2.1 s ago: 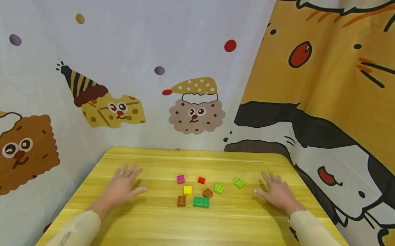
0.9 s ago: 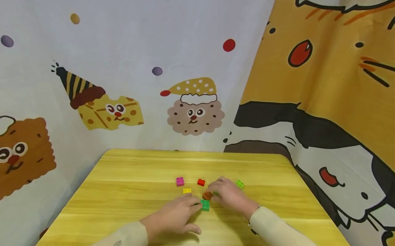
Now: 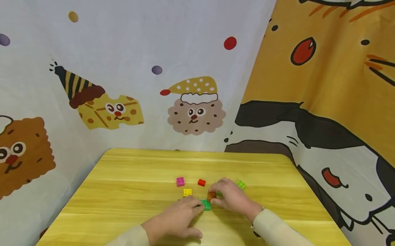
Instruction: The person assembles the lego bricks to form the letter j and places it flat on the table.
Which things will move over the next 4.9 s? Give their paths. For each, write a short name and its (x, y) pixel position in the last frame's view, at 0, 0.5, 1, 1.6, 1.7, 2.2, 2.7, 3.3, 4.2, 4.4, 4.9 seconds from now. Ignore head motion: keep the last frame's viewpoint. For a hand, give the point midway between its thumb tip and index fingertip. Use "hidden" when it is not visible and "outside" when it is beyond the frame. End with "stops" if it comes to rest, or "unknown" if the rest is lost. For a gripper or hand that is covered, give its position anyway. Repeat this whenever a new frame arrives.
brown square lego brick: hidden hidden hidden hidden hidden (180, 205) (194, 202) stops
left hand: (204, 222) (204, 223) (204, 224) (201, 217) (196, 210) (184, 207) (198, 204) stops

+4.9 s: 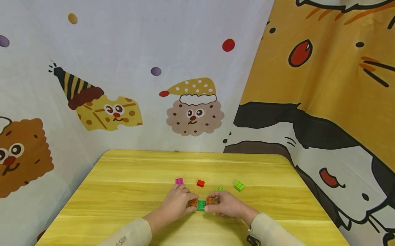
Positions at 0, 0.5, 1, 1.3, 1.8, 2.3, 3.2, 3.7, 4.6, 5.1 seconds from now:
lime green square lego brick: (220, 189) (220, 189) (220, 189) (220, 189) (220, 189) (220, 191) (211, 195) (211, 198) stops
right hand: (207, 204) (212, 207) (219, 205) (221, 202) (224, 195) (221, 192) (212, 199) (211, 201) (210, 197) (210, 197)

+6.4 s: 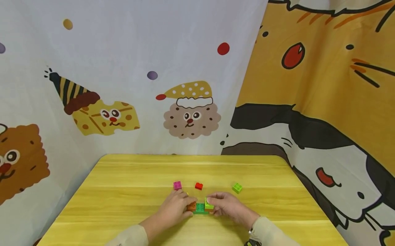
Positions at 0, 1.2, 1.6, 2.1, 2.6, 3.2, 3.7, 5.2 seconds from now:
lime green square lego brick: (237, 187) (237, 187) (237, 187) (237, 187) (228, 182) (210, 197) (210, 198) (209, 200)
right hand: (209, 200) (240, 184) (240, 188) (239, 190) (229, 187) (212, 201) (210, 201) (208, 198)

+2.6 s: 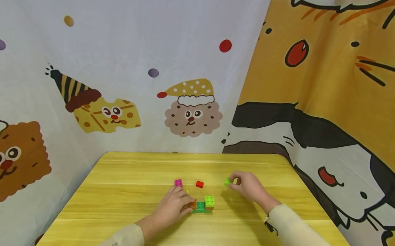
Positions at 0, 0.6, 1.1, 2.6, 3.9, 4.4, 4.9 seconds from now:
lime green square lego brick: (229, 181) (211, 196) (211, 196) (210, 199) (209, 204) stops
yellow square lego brick: (187, 192) (187, 192) (187, 192) (187, 192) (185, 195) (209, 192) (209, 195)
left hand: (194, 208) (194, 207) (194, 208) (195, 207) (186, 196) (212, 194) (212, 198)
right hand: (230, 186) (213, 200) (211, 200) (209, 196) (213, 195) (216, 196) (212, 197)

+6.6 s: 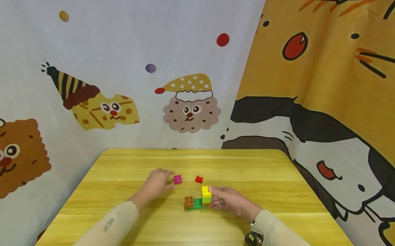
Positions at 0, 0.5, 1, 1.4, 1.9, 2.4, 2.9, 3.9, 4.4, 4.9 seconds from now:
magenta square lego brick: (178, 179) (178, 179) (182, 170) (205, 186) stops
left hand: (175, 181) (181, 181) (187, 174) (210, 189) (211, 191) (211, 191) (210, 191) (196, 192) (187, 203) (190, 203)

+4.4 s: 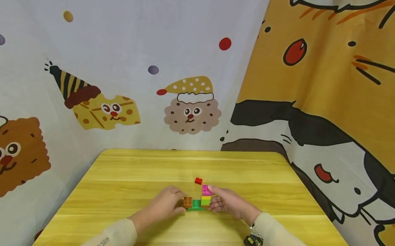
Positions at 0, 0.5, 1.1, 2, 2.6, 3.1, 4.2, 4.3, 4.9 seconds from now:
long green lego brick: (196, 205) (196, 205) (197, 205) (204, 200) stops
brown square lego brick: (206, 206) (204, 206) (205, 203) (211, 194) stops
brown square lego brick: (188, 202) (187, 202) (188, 201) (198, 193) (196, 193) stops
lime green square lego brick: (206, 204) (205, 203) (206, 199) (210, 189) stops
lime green square lego brick: (206, 201) (205, 201) (206, 195) (210, 185) stops
yellow square lego brick: (206, 197) (205, 198) (206, 190) (209, 181) stops
magenta square lego brick: (207, 190) (206, 190) (207, 182) (208, 177) stops
small red lego brick: (198, 180) (198, 180) (198, 180) (198, 180) (198, 180) (198, 180) (196, 179) (194, 178) (208, 169)
left hand: (187, 204) (190, 204) (194, 203) (204, 198) (198, 192) (174, 183) stops
right hand: (209, 192) (209, 190) (210, 183) (211, 176) (211, 177) (212, 175) (197, 182) (196, 180) (210, 169)

